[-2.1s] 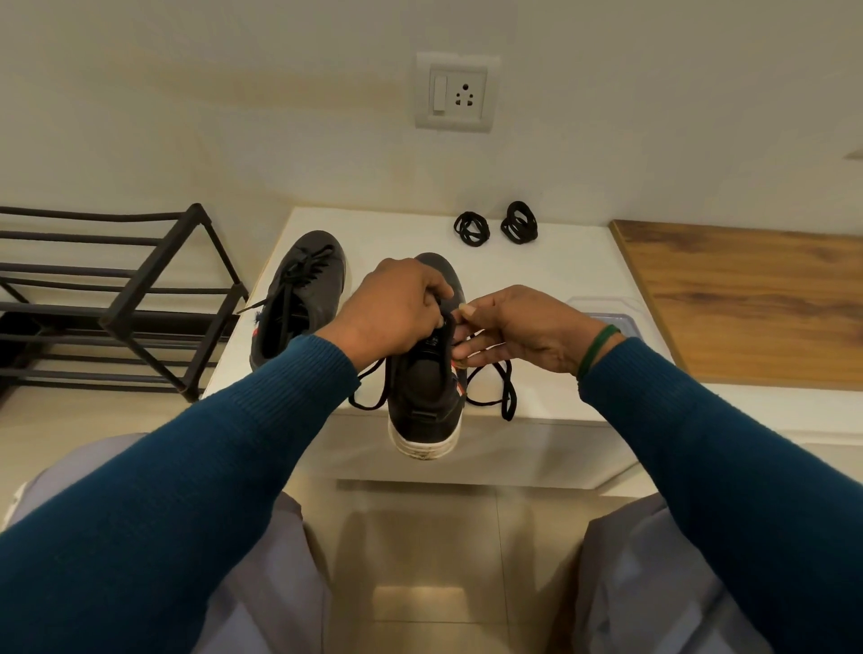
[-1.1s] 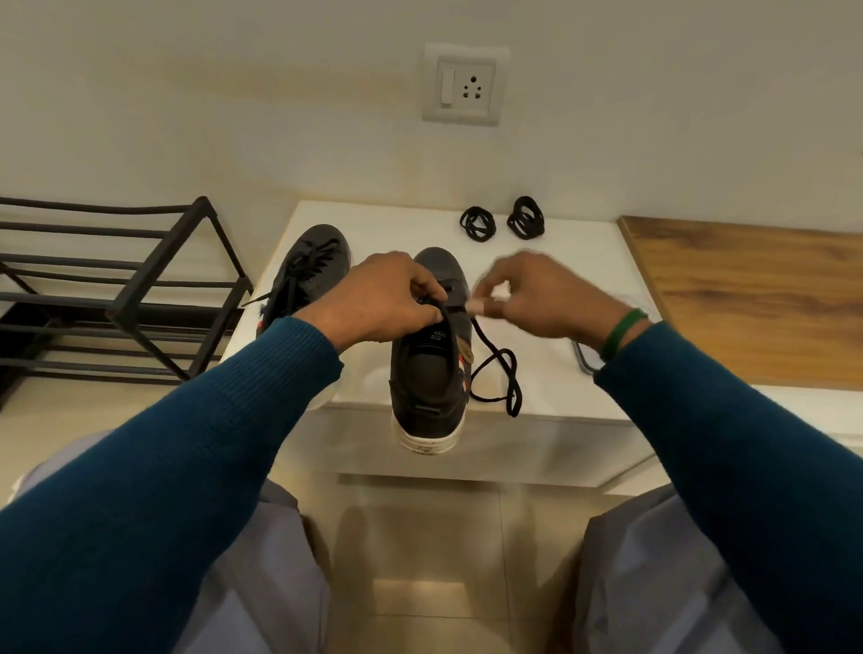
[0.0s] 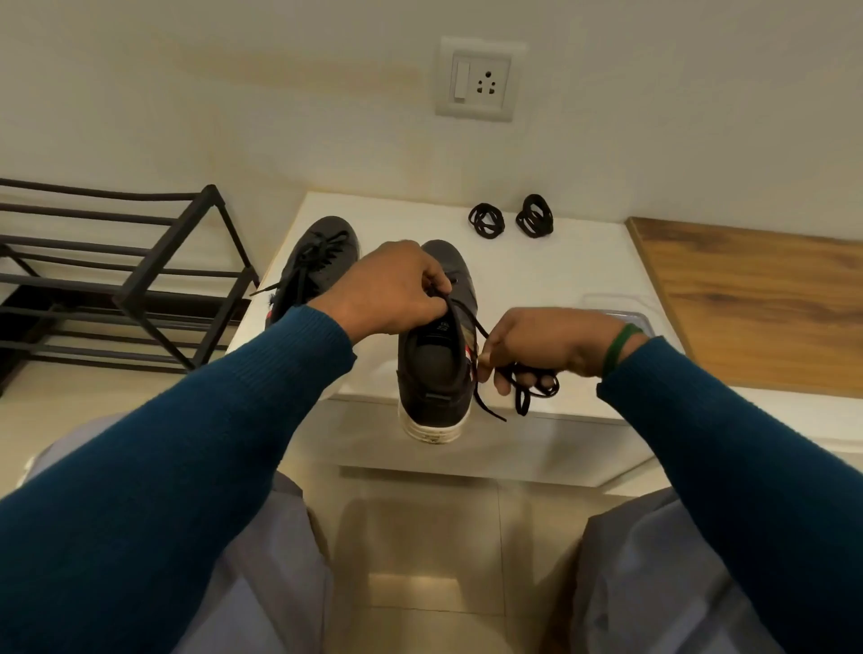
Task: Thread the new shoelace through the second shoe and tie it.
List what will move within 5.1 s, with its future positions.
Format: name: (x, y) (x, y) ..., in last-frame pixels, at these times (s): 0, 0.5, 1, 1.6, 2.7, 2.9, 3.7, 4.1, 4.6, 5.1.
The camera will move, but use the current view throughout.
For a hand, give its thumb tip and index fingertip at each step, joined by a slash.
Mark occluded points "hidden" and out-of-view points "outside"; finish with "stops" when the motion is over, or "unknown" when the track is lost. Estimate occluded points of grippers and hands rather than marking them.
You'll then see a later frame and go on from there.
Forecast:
long black shoelace: (494, 353) (504, 320) (490, 319) (481, 289) (428, 291) (427, 292) (426, 295) (412, 291) (404, 292) (401, 257)
left hand: (444, 299)/(455, 290) (444, 302)/(452, 287) (443, 301)/(452, 288) (446, 311)/(447, 283) (412, 295)/(420, 303) (410, 296)/(415, 304) (404, 298)/(418, 306) (407, 247)/(406, 265) (414, 234)/(402, 235) (368, 161)/(345, 212)
right hand: (486, 354)/(486, 375) (510, 312)/(518, 320) (497, 335)/(485, 326) (503, 288)/(504, 288) (436, 286)/(435, 286) (439, 284)/(439, 291) (421, 295)/(425, 288) (415, 293)/(414, 294) (413, 300)/(417, 287) (415, 297)/(416, 288)

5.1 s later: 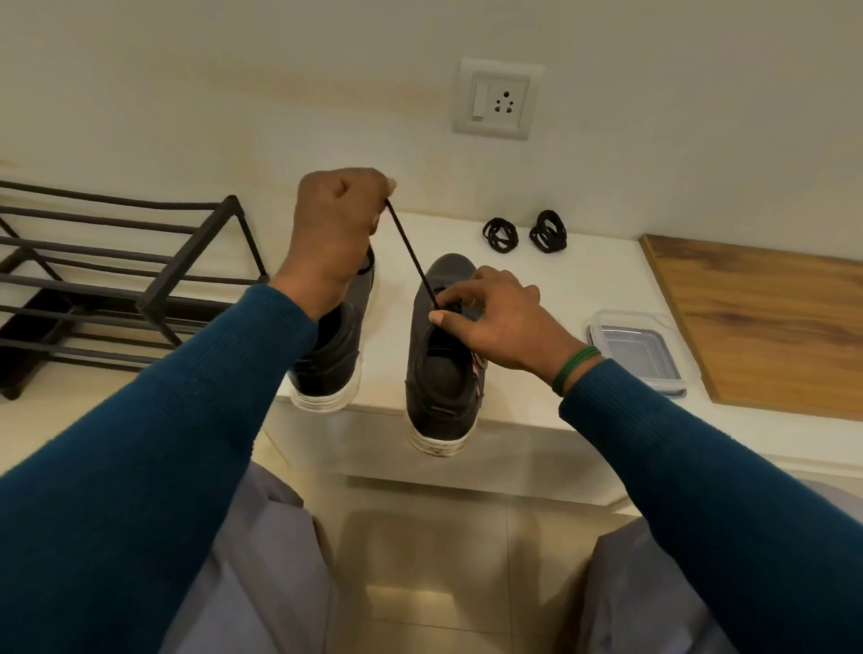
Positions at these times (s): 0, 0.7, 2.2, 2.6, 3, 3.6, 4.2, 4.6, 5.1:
long black shoelace: (421, 272) (429, 304) (454, 307) (450, 300) (464, 325) (462, 317) (450, 306) stops
left hand: (392, 179)/(368, 228) (433, 299)/(430, 306) (438, 305)/(449, 300) (440, 285)/(448, 279) (467, 308)/(476, 301) (447, 296)/(464, 288) (413, 265)/(426, 261) (427, 300)/(440, 310) (414, 265)/(398, 281)
right hand: (432, 311)/(433, 301) (440, 320)/(434, 301) (470, 323)/(462, 313) (470, 325)/(463, 334) (477, 333)/(468, 332) (483, 338)/(467, 328) (509, 331)/(499, 328) (531, 355)/(519, 339) (522, 313)/(527, 320)

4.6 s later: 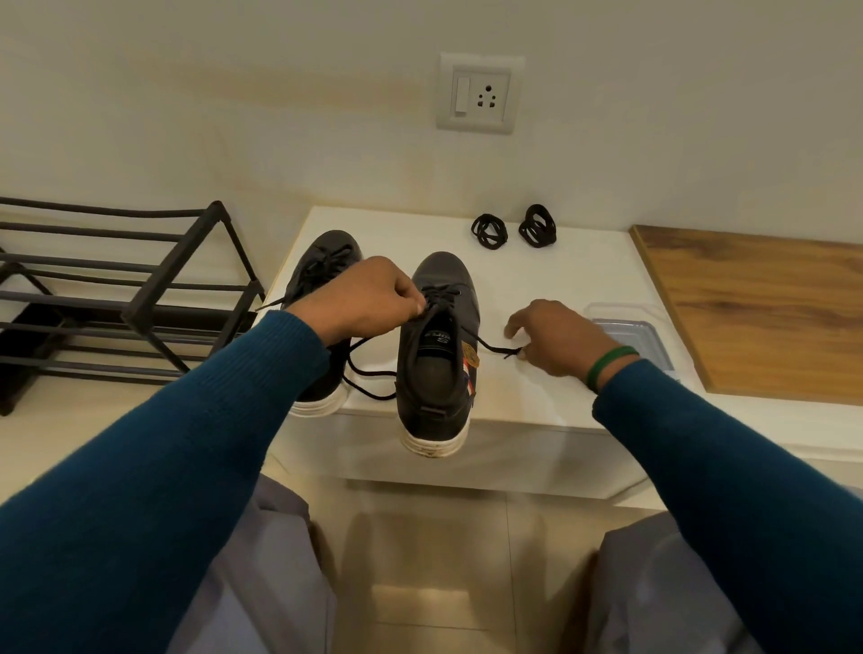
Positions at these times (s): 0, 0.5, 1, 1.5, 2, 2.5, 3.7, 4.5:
long black shoelace: (438, 305) (439, 303) (436, 297) (443, 273) (435, 276) (434, 254) (448, 285) (438, 295)
left hand: (414, 301)/(428, 309) (400, 265)/(385, 282) (404, 240)/(417, 239) (445, 257)/(457, 237) (449, 242)/(443, 241) (412, 218)/(406, 232) (423, 287)/(444, 263) (409, 289)/(421, 289)
right hand: (524, 352)/(511, 336) (512, 310)/(517, 317) (487, 304)/(485, 309) (454, 264)/(451, 245) (466, 294)/(441, 299) (553, 153)/(517, 185) (517, 252)/(521, 266) (474, 303)/(466, 298)

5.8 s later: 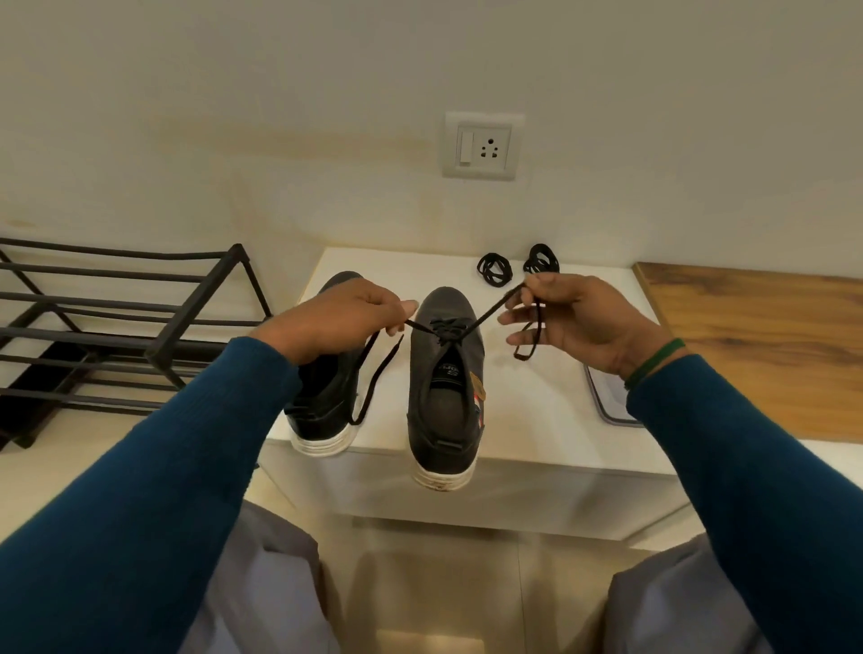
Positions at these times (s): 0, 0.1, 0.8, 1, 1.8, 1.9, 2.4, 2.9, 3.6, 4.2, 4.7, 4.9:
long black shoelace: (450, 333) (452, 336) (449, 312) (445, 318) (456, 322) (454, 322) (441, 314) (444, 329) (440, 351) (447, 335) (396, 309) (396, 309)
left hand: (416, 298)/(394, 337) (422, 292)/(418, 330) (443, 257)/(455, 265) (451, 264)/(445, 268) (444, 281)/(440, 286) (439, 282)/(435, 303) (437, 280)/(452, 290) (447, 290)/(455, 304) (436, 268)/(417, 299) (422, 329)/(415, 323) (363, 320)/(353, 295) (344, 341)/(311, 322)
right hand: (526, 283)/(523, 301) (527, 268)/(524, 291) (463, 274)/(440, 262) (457, 277)/(451, 266) (462, 289)/(453, 288) (462, 294)/(453, 287) (454, 297)/(452, 286) (469, 309)/(461, 309) (458, 365)/(457, 368) (489, 315)/(481, 318) (456, 335)/(459, 322) (422, 340)/(434, 323)

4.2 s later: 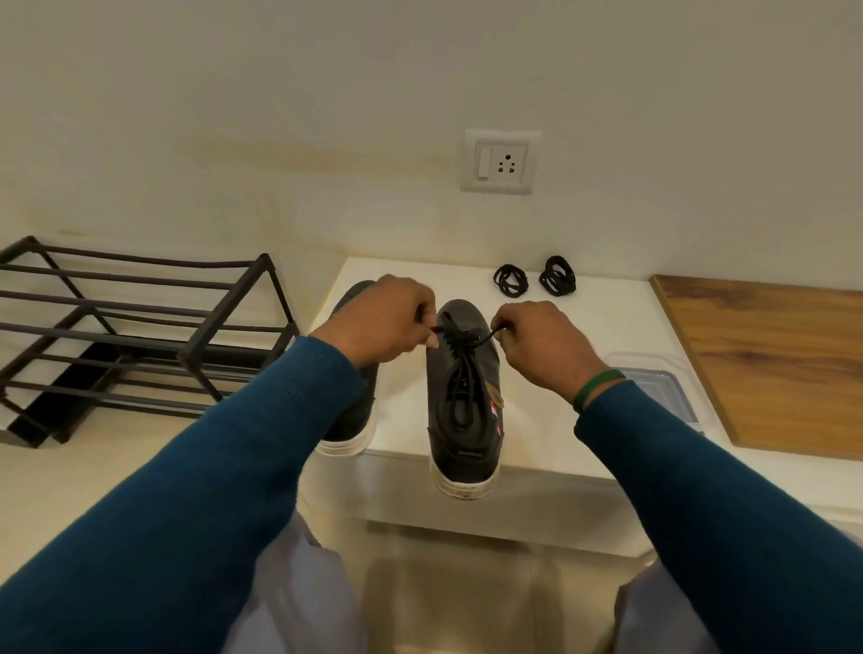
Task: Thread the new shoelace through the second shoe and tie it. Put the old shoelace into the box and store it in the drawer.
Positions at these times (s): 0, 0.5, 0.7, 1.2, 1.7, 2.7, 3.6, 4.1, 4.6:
black sneaker with white sole: (464, 398) (462, 399) (447, 390) (411, 370) (407, 357) stops
long black shoelace: (462, 344) (415, 317) stops
small coiled black shoelace: (510, 281) (510, 281) (510, 281) (510, 281) (513, 267) (619, 327) (645, 370) (613, 372) (613, 372)
thicker coiled black shoelace: (557, 276) (557, 276) (557, 276) (557, 276) (549, 267) (725, 358) (659, 379) (636, 375) (636, 375)
clear plastic box: (657, 390) (657, 390) (657, 390) (657, 390) (657, 390) (657, 390) (657, 390) (630, 378) (554, 391)
grey-blue plastic lid: (658, 398) (658, 398) (658, 398) (658, 398) (658, 398) (658, 398) (658, 398) (655, 417) (628, 405)
left hand: (438, 337)/(431, 331) (382, 328)/(372, 303) (363, 347)/(332, 329) (395, 290)/(372, 287) (527, 288)/(531, 275) (610, 365)/(628, 360) (648, 396)/(635, 378) (573, 372)/(573, 385) (513, 388)/(510, 400)
right hand: (504, 325)/(495, 327) (471, 343)/(474, 331) (438, 348)/(450, 332) (495, 309)/(516, 302) (546, 274)/(546, 270) (721, 358)/(713, 341) (664, 384)/(654, 379) (680, 394)/(707, 403) (620, 408)/(669, 394)

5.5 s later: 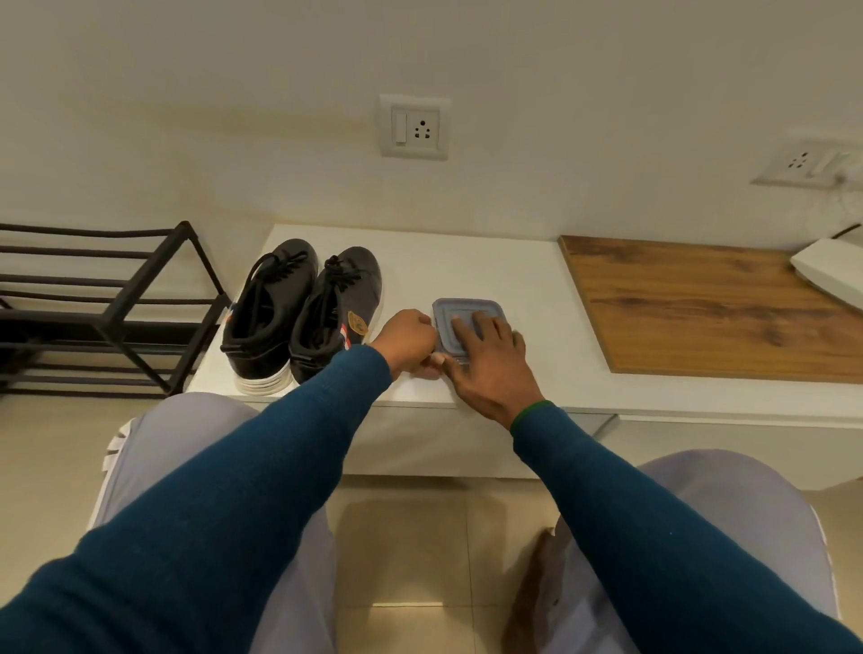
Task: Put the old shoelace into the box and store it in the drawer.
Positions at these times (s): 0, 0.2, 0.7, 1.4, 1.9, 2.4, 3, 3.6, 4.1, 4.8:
clear plastic box: (465, 341) (466, 342) (467, 344) (501, 309) (506, 295) (505, 304) (505, 304) (505, 304) (505, 304) (496, 286)
grey-blue plastic lid: (471, 326) (471, 327) (471, 331) (504, 299) (508, 286) (506, 293) (506, 293) (506, 293) (506, 293) (497, 282)
white drawer: (411, 442) (411, 442) (411, 442) (411, 442) (411, 442) (411, 442) (424, 470) (411, 536) (406, 607) (415, 576)
left hand: (431, 340)/(439, 338) (440, 330)/(442, 339) (438, 339)/(435, 300) (437, 366)/(423, 339) (444, 386)/(423, 346) (435, 398)/(427, 339) (436, 400)/(426, 344) (420, 524)/(406, 519) (420, 614)/(409, 604) (429, 372)/(421, 346)
right hand: (443, 355)/(458, 322) (447, 357)/(459, 324) (447, 362)/(458, 328) (480, 320)/(494, 291) (485, 305)/(503, 275) (471, 464)/(454, 483) (495, 501)/(479, 510) (436, 510)/(469, 521) (436, 595)/(452, 586) (469, 304)/(506, 276)

